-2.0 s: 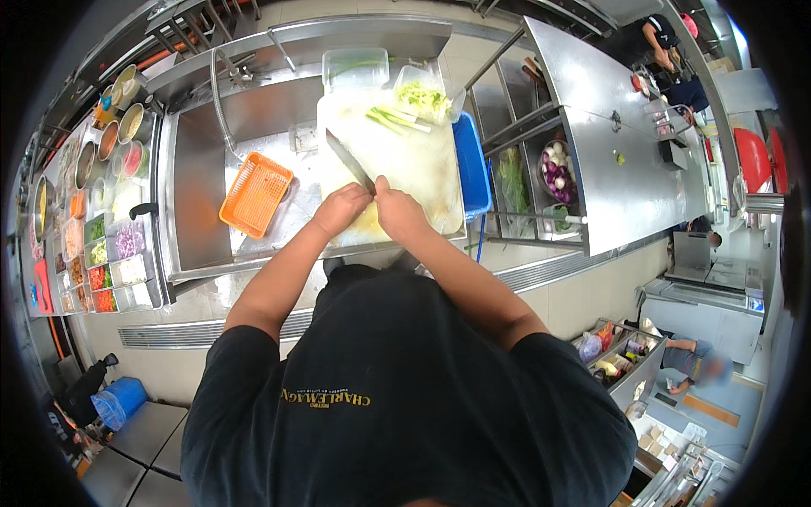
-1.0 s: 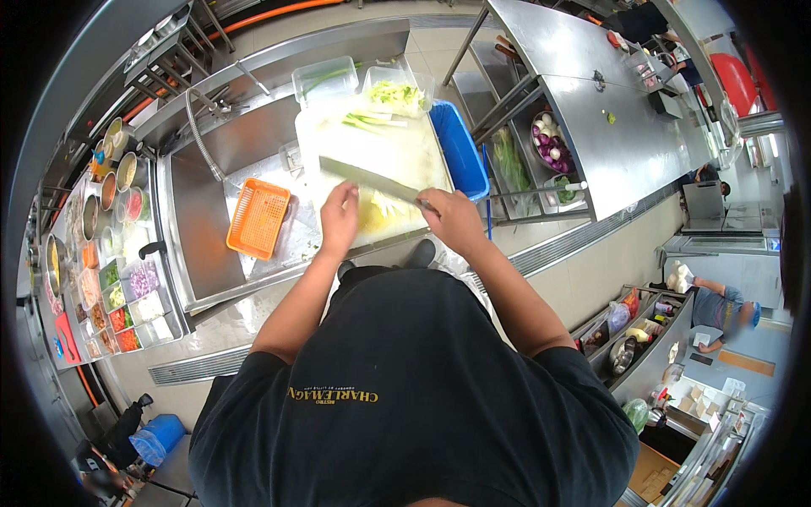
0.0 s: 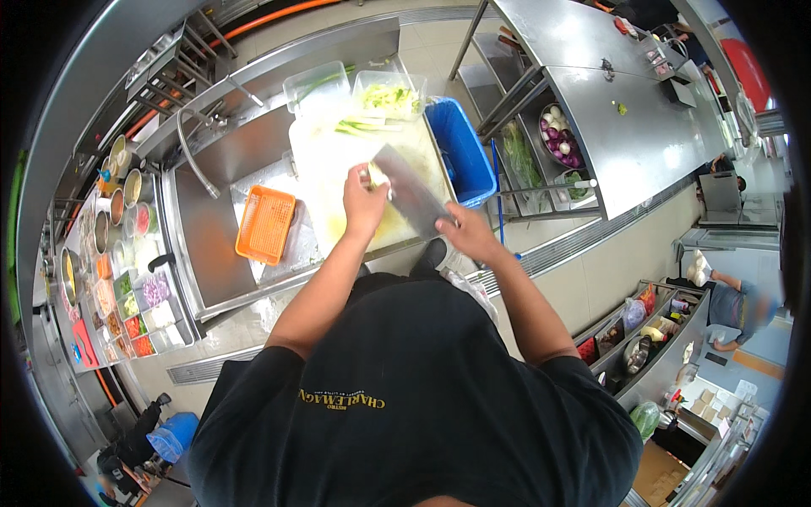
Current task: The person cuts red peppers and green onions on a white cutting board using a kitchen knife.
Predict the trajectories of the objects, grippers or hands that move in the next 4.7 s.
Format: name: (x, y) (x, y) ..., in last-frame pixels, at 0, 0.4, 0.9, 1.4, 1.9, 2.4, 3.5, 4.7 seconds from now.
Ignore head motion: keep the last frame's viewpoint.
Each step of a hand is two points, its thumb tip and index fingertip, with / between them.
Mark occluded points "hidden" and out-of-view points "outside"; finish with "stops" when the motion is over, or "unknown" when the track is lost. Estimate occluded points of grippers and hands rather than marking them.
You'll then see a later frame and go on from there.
steel cleaver: (411, 190) (420, 87) (468, 114) (453, 184) (441, 190) (391, 190) (363, 171) (356, 173)
green onion stalk piece: (354, 132) (354, 132) (354, 132) (354, 132) (357, 147) (391, 203) (388, 202) (381, 197)
left hand: (389, 181)/(369, 166) (368, 84)/(357, 72) (376, 102)/(383, 100) (346, 93)/(343, 91) (345, 145)/(352, 139) (373, 202)/(379, 194) (374, 205)/(378, 197) (361, 207)/(366, 199)
right hand: (439, 219)/(442, 216) (454, 119)/(457, 113) (491, 153)/(497, 150) (475, 220)/(480, 215) (462, 228)/(470, 222) (432, 220)/(434, 213) (406, 207)/(403, 198) (400, 200)/(402, 193)

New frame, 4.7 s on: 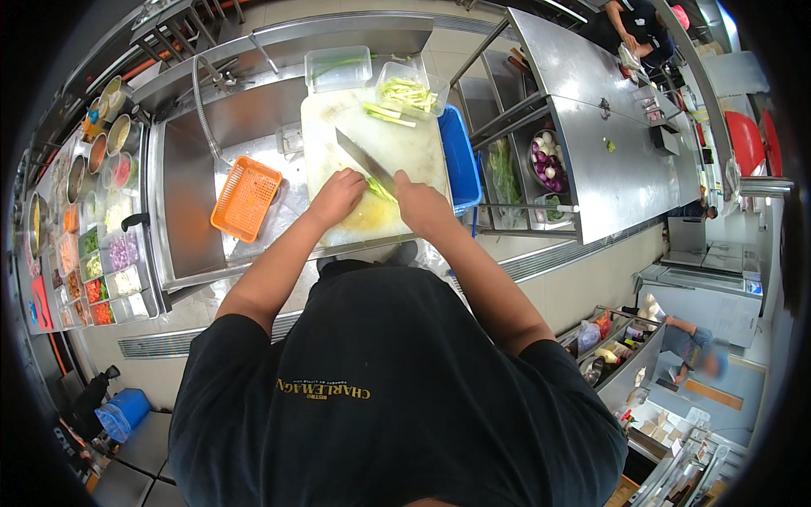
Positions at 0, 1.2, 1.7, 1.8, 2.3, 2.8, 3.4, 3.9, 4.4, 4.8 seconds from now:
steel cleaver: (365, 160) (350, 165) (374, 148) (398, 143) (426, 142) (429, 184) (432, 235) (434, 234) (474, 223) (470, 237)
green onion stalk piece: (378, 189) (374, 182) (377, 189) (378, 190) (378, 190) (380, 191) (383, 194) (361, 195) (382, 189) (382, 189)
left hand: (359, 195)/(366, 188) (361, 203)/(364, 198) (367, 201)/(369, 197) (354, 188)/(354, 183) (390, 211)/(394, 177) (398, 212)/(416, 181) (387, 221)/(399, 181) (364, 217)/(384, 188) (368, 179)/(396, 159) (363, 157)/(359, 132)
right hand: (404, 194)/(407, 188) (384, 205)/(386, 197) (401, 192)/(410, 186) (420, 192)/(428, 186) (417, 180)/(423, 172) (424, 213)/(423, 208) (457, 257)/(461, 254) (460, 257)/(466, 253) (473, 272)/(483, 275) (456, 277)/(465, 272)

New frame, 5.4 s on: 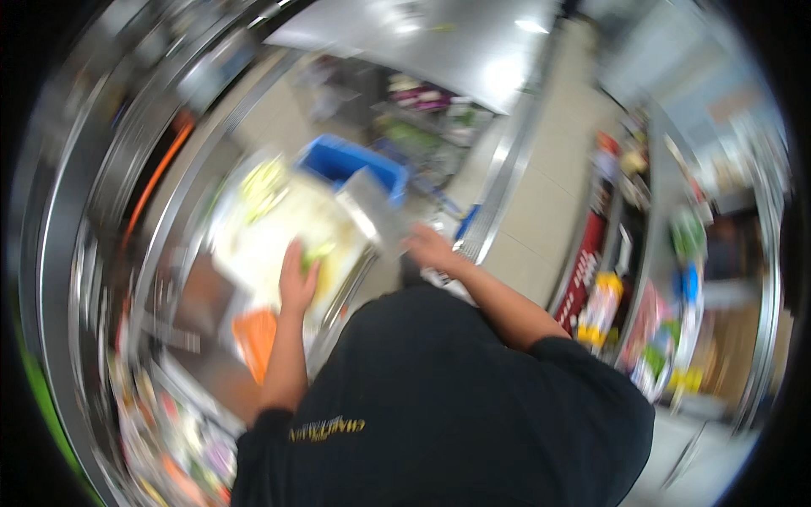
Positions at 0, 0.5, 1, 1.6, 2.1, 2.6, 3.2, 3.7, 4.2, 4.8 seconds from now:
steel cleaver: (373, 213) (349, 237) (267, 195) (280, 142) (352, 189) (350, 218) (299, 241) (287, 243) (276, 249) (276, 249)
green onion stalk piece: (269, 206) (269, 206) (269, 206) (269, 206) (273, 205) (303, 253) (318, 247) (316, 246) (312, 255) (309, 255)
left hand: (311, 265)/(292, 245) (318, 269)/(276, 266) (251, 202)/(238, 198) (240, 158)/(237, 154) (269, 222)/(266, 211) (291, 265)/(294, 257) (304, 259)/(306, 248) (304, 259)/(305, 248) (303, 264)/(302, 255) (303, 263)/(303, 257)
right hand: (403, 243)/(406, 239) (378, 254)/(378, 256) (308, 208)/(314, 204) (309, 145)/(317, 143) (389, 205)/(400, 203) (386, 232)/(392, 226) (338, 236)/(341, 229) (333, 238)/(330, 234) (326, 248)/(322, 244) (326, 253)/(319, 246)

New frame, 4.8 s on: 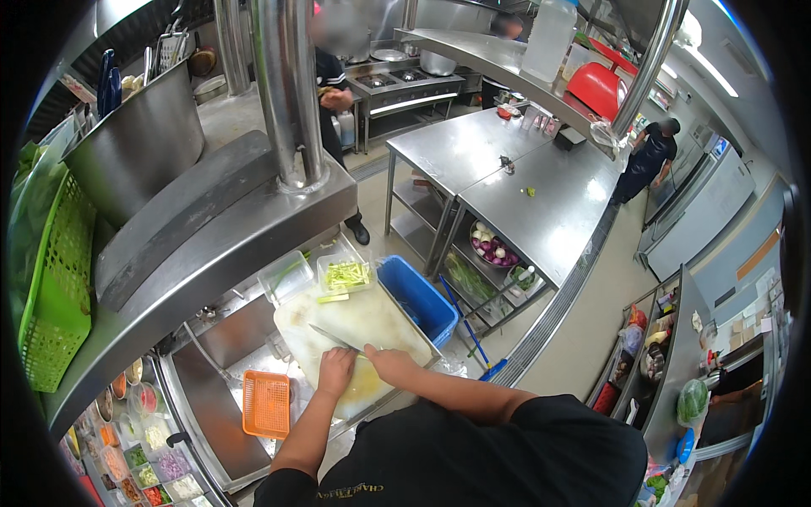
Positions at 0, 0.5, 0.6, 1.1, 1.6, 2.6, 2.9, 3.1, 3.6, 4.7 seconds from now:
steel cleaver: (336, 338) (337, 338) (337, 338) (337, 340) (359, 319) (348, 340) (344, 343) (332, 340) (349, 349) (329, 346)
right hand: (379, 361)/(375, 353) (380, 360)/(376, 352) (380, 360)/(375, 352) (379, 361)/(375, 353) (393, 339)/(396, 333) (383, 354)/(388, 347) (380, 354)/(385, 348) (369, 354)/(374, 348) (389, 359)/(388, 354) (371, 362)/(369, 356)

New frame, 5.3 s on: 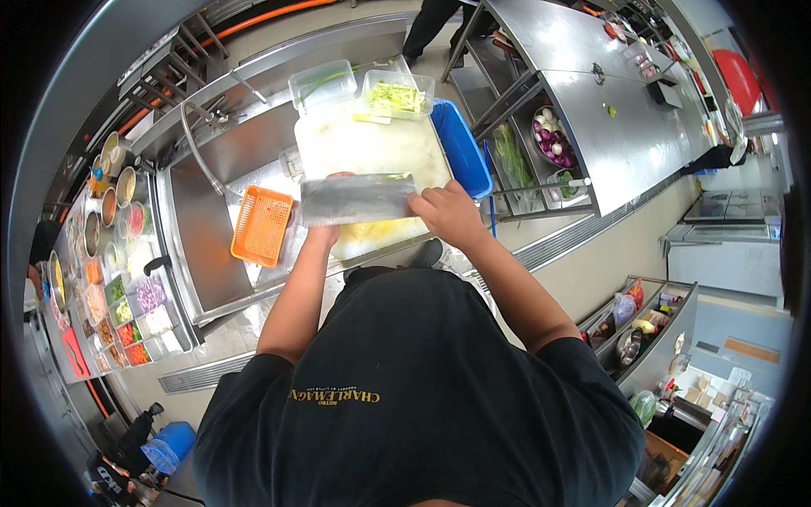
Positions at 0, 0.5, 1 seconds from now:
steel cleaver: (357, 199) (439, 165) (384, 202)
green onion stalk piece: hidden (394, 198) (361, 178)
left hand: (342, 176)/(357, 175) (368, 189)/(373, 187) (382, 197)/(355, 179)
right hand: (419, 212)/(415, 204) (455, 202)/(457, 205) (406, 233)/(405, 231)

